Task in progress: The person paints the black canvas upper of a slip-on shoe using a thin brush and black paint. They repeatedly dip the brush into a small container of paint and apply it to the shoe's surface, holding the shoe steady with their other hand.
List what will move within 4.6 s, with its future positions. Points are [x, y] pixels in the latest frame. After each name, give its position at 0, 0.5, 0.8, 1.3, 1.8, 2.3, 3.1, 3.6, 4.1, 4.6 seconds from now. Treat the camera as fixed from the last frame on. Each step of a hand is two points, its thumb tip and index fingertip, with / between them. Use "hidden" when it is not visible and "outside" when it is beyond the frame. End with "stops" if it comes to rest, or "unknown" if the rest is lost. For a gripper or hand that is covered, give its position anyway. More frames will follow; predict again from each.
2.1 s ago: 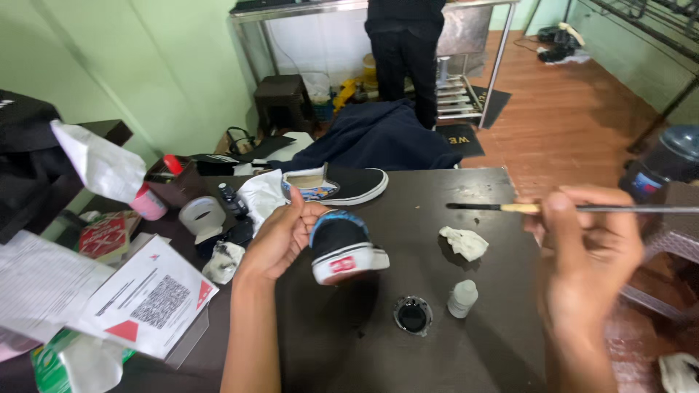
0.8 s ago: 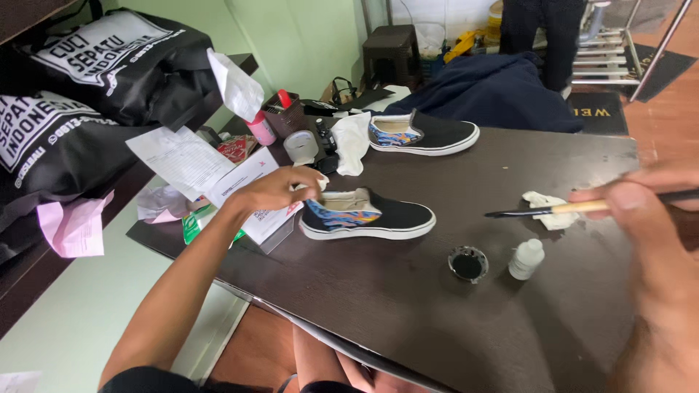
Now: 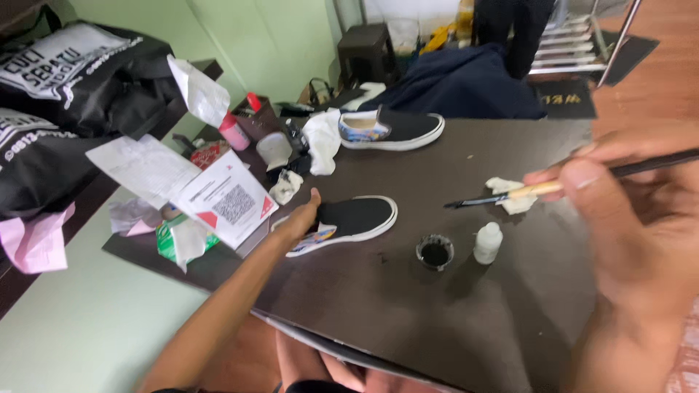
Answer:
black slip-on shoe with blue flame print: [339, 223] [321, 172] [327, 150] [342, 107] [362, 179] [351, 201] [356, 201] [348, 196] [346, 195] [354, 200]
thin paintbrush: [568, 183] [592, 181] [596, 161] [629, 210] [468, 276] [449, 267] [464, 270] [433, 218] [466, 263] [577, 268]
small cup of black paint: [435, 253] [435, 253] [435, 253] [435, 253] [435, 253] [435, 253] [435, 253] [427, 255] [452, 297] [520, 308]
left hand: [315, 188]/[320, 208] [270, 150]/[307, 150] [259, 146]/[311, 136] [282, 127]/[322, 105] [327, 176]/[324, 201] [325, 180]/[364, 187] [331, 186]/[325, 215] [316, 180]/[356, 181] [324, 183]/[339, 193] [326, 185]/[365, 181]
right hand: [572, 162]/[595, 158] [587, 166]/[612, 165] [621, 148]/[630, 147] [620, 206]/[631, 204] [449, 268]/[445, 266] [437, 260]/[435, 260] [453, 277]/[447, 264] [409, 260]/[414, 210] [432, 302]/[448, 253] [484, 309]/[570, 248]

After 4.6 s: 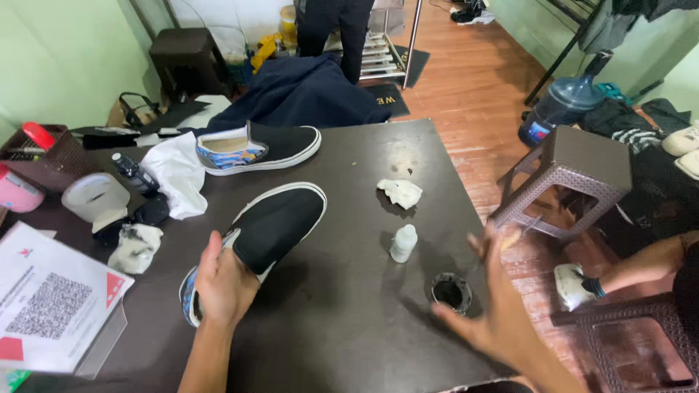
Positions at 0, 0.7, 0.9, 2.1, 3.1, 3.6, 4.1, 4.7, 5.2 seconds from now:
black slip-on shoe with blue flame print: [260, 240] [285, 253] [314, 263] [349, 263] [343, 279] [342, 275] [321, 242] [303, 230] [307, 231]
thin paintbrush: [502, 246] [419, 112] [416, 116] [512, 308] [501, 306] [540, 300] [466, 251] [398, 250] [417, 234]
small translucent white bottle: [403, 242] [398, 152] stops
left hand: [218, 232]/[266, 212] [223, 239]/[284, 226] [261, 242]/[315, 241] [328, 222]/[373, 239] [332, 246]/[373, 264] [329, 241]/[374, 255] [275, 241]/[333, 218] [245, 252]/[291, 223] [255, 255]/[297, 215]
right hand: [435, 309]/[497, 231] [386, 156]/[423, 95] [383, 159]/[417, 100] [504, 303]/[487, 302] [487, 299]/[481, 296] [536, 292]/[526, 284] [435, 247]/[429, 238] [367, 246]/[362, 240] [398, 222]/[392, 218]

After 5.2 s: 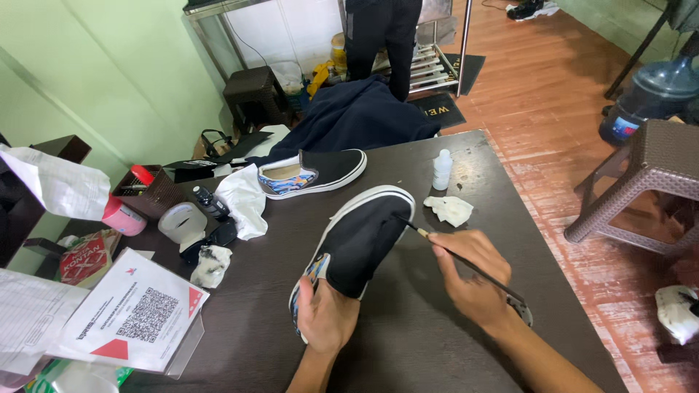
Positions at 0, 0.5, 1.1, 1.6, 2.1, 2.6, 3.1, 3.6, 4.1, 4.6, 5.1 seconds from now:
black slip-on shoe with blue flame print: [352, 253] [356, 255] [357, 251] [359, 252] [351, 256] [347, 259] [343, 260] [351, 262] [345, 265] [335, 267] [340, 275]
thin paintbrush: [459, 258] [447, 284] [455, 262] [453, 273] [447, 278] [455, 262] [444, 274] [440, 278] [460, 253] [454, 264] [452, 275]
left hand: [304, 276]/[342, 239] [301, 281]/[343, 246] [297, 278]/[341, 237] [300, 277]/[340, 241] [302, 283]/[332, 248] [321, 294]/[346, 248] [320, 294]/[344, 248] [329, 294]/[359, 249] [357, 308]/[351, 260] [373, 313]/[351, 266] [396, 320]/[389, 267]
right hand: [439, 245]/[432, 241] [419, 276]/[417, 273] [433, 254]/[429, 245] [426, 262]/[421, 255] [415, 270]/[410, 267] [432, 254]/[432, 243] [420, 268]/[415, 257] [418, 269]/[411, 259] [437, 246]/[432, 241] [434, 251]/[428, 245] [430, 263]/[424, 260]

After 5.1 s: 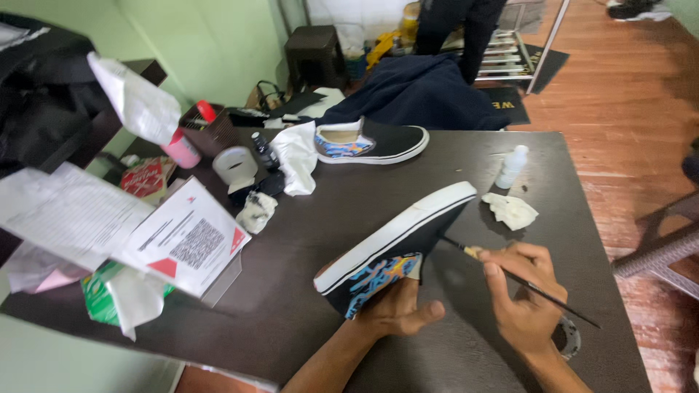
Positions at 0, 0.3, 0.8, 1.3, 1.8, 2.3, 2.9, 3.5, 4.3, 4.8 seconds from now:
black slip-on shoe with blue flame print: [390, 249] [391, 250] [389, 249] [407, 264] [410, 266] [412, 269] [399, 246] [400, 245] [399, 251] [398, 251]
thin paintbrush: [513, 277] [533, 264] [632, 264] [629, 381] [636, 383] [692, 374] [527, 260] [519, 277] [519, 274] [532, 278]
left hand: [443, 308]/[440, 253] [447, 314]/[424, 248] [444, 310]/[419, 247] [463, 331]/[442, 263] [463, 337]/[441, 271] [467, 341]/[444, 268] [427, 295]/[419, 232] [428, 296]/[416, 237] [436, 301]/[423, 245] [443, 304]/[424, 243]
right hand: [492, 259]/[484, 255] [512, 246]/[505, 242] [618, 248]/[607, 245] [601, 361]/[595, 356] [606, 360]/[597, 355] [681, 360]/[677, 354] [498, 250]/[494, 249] [484, 259]/[486, 254] [491, 263]/[488, 256] [502, 261]/[500, 260]

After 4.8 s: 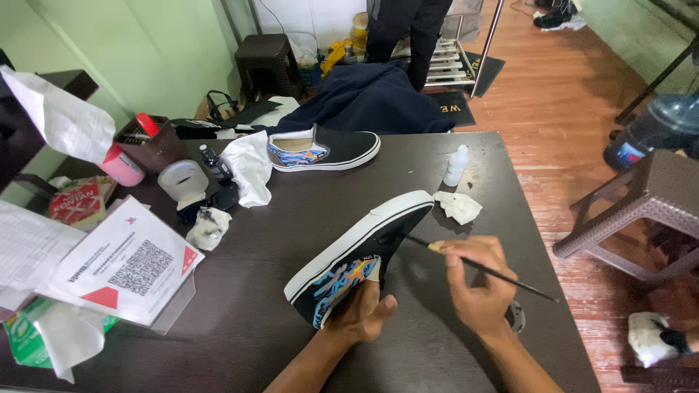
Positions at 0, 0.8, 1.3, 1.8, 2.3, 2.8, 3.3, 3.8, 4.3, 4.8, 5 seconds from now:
thin paintbrush: [475, 265] [467, 277] [471, 267] [469, 270] [466, 272] [473, 274] [470, 276] [464, 281] [474, 274] [478, 274] [464, 282]
left hand: [399, 300]/[380, 243] [407, 308]/[385, 267] [399, 304]/[385, 253] [402, 307]/[386, 255] [399, 308]/[385, 282] [403, 306]/[384, 249] [403, 305]/[386, 259] [404, 309]/[387, 262] [413, 307]/[398, 252] [415, 312]/[390, 255] [418, 315]/[391, 257]
right hand: [449, 253]/[446, 252] [442, 264]/[437, 265] [448, 254]/[444, 254] [441, 259]/[437, 259] [439, 263]/[435, 263] [445, 263]/[439, 263] [444, 265]/[438, 268] [436, 268]/[431, 271] [446, 259]/[443, 262] [450, 258]/[445, 260] [433, 267]/[429, 270]

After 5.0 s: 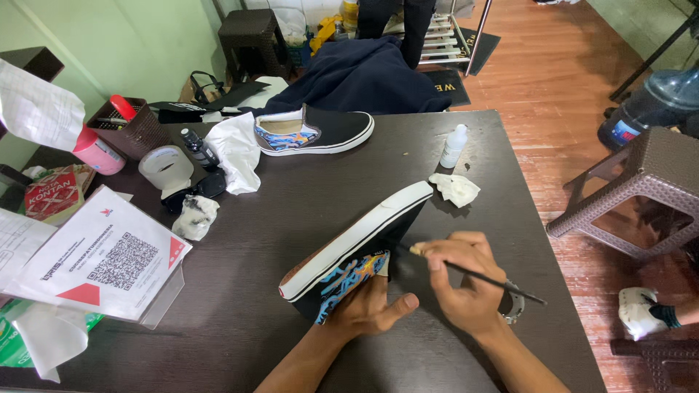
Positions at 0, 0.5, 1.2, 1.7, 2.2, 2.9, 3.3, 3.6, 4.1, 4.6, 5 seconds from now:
black slip-on shoe with blue flame print: [354, 249] [351, 244] [350, 242] [347, 242] [342, 236] [347, 237] stops
thin paintbrush: [463, 270] [483, 251] [481, 251] [463, 263] [460, 258] [446, 267] [460, 270] [480, 249] [471, 259] [455, 265] [468, 258]
left hand: [415, 304]/[386, 244] [401, 295]/[379, 239] [395, 289]/[375, 235] [394, 288]/[381, 256] [378, 283]/[357, 225] [372, 284]/[362, 219] [381, 291]/[363, 224] [382, 293]/[358, 228] [389, 293]/[372, 233] [395, 295]/[368, 227] [382, 299]/[352, 231]
right hand: [431, 255]/[426, 257] [457, 233]/[450, 235] [452, 238]/[446, 236] [435, 252]/[430, 252] [431, 249]/[429, 244] [423, 256]/[416, 259] [436, 252]/[429, 253] [458, 229]/[453, 227] [447, 245]/[440, 243] [432, 252]/[426, 251] [446, 244]/[442, 238]

